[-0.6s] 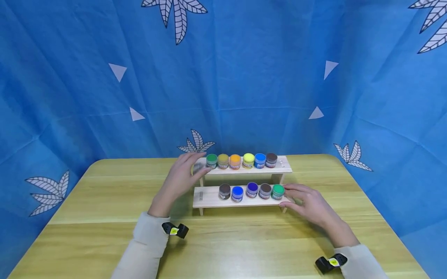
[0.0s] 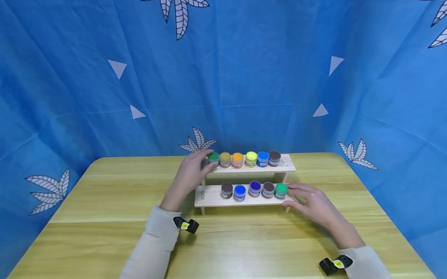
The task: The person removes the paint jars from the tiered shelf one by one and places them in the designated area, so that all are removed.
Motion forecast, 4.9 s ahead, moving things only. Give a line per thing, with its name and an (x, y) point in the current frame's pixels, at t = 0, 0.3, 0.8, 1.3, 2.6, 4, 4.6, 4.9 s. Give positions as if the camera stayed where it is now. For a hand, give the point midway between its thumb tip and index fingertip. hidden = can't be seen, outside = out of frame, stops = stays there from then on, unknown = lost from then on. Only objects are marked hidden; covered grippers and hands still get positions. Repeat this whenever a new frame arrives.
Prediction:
green paint jar: (214, 159) (207, 158) (189, 159) (178, 161) (179, 180) stops
ochre paint jar: (225, 160) (225, 160) (225, 160) (225, 160) (225, 160) (225, 159) (219, 160) (212, 161)
left hand: (217, 157) (211, 155) (194, 156) (182, 161) (183, 174) (231, 157) (225, 159) (217, 160)

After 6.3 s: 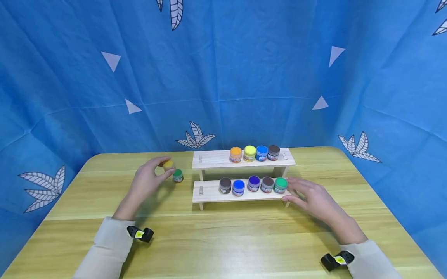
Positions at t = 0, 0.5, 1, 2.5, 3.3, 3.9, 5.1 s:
ochre paint jar: (168, 166) (162, 168) (164, 175) hidden (164, 178) stops
orange paint jar: (235, 154) (235, 154) (235, 154) (235, 154) (235, 154) (235, 154) (218, 153)
left hand: (175, 163) (168, 166) (170, 172) (186, 163) (222, 155) (237, 151) (224, 152)

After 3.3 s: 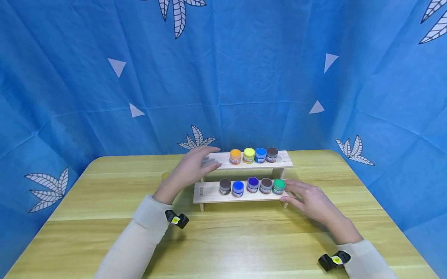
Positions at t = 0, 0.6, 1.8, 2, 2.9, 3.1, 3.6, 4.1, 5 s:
orange paint jar: (235, 157) (235, 157) (218, 155) (208, 156) (170, 163) (166, 165) (156, 170) (151, 174) (153, 179)
left hand: (222, 157) (237, 153) (224, 154) (214, 155) (177, 161) (172, 162) (163, 168) (158, 171) (159, 175)

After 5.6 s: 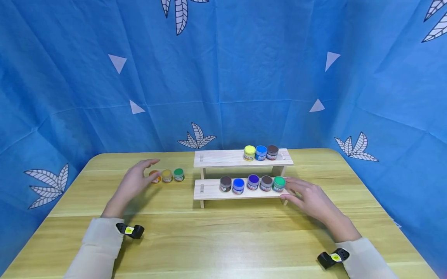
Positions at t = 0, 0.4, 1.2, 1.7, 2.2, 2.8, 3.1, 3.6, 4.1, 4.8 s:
yellow paint jar: (249, 153) (249, 153) (249, 153) (249, 153) (249, 153) (249, 153) (245, 152) (228, 151) (207, 154) (175, 159)
left hand: (162, 165) (172, 162) (215, 155) (236, 153) (249, 150) (254, 151) (250, 151) (233, 149) (211, 152) (181, 157)

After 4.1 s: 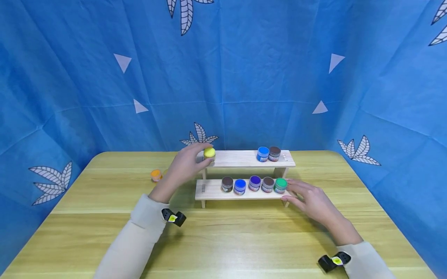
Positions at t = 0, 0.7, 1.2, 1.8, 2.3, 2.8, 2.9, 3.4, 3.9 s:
yellow paint jar: (210, 154) (177, 159) (162, 163) (150, 167) (144, 169) (144, 175) stops
left hand: (214, 153) (184, 157) (167, 160) (155, 164) (149, 166) (149, 171) (149, 171) (149, 171) (149, 164)

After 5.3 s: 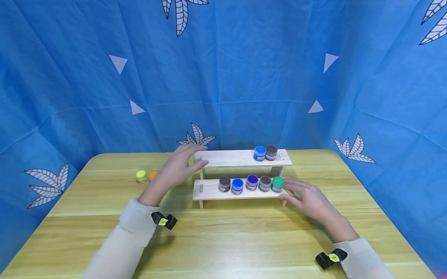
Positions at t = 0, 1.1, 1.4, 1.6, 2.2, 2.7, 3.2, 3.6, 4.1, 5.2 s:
light blue paint jar: (260, 153) (260, 153) (260, 153) (260, 153) (260, 153) (255, 154) (245, 151) (232, 151) (207, 158) (151, 165)
left hand: (209, 154) (251, 152) (259, 150) (262, 150) (266, 152) (261, 151) (250, 149) (238, 150) (213, 155) (157, 161)

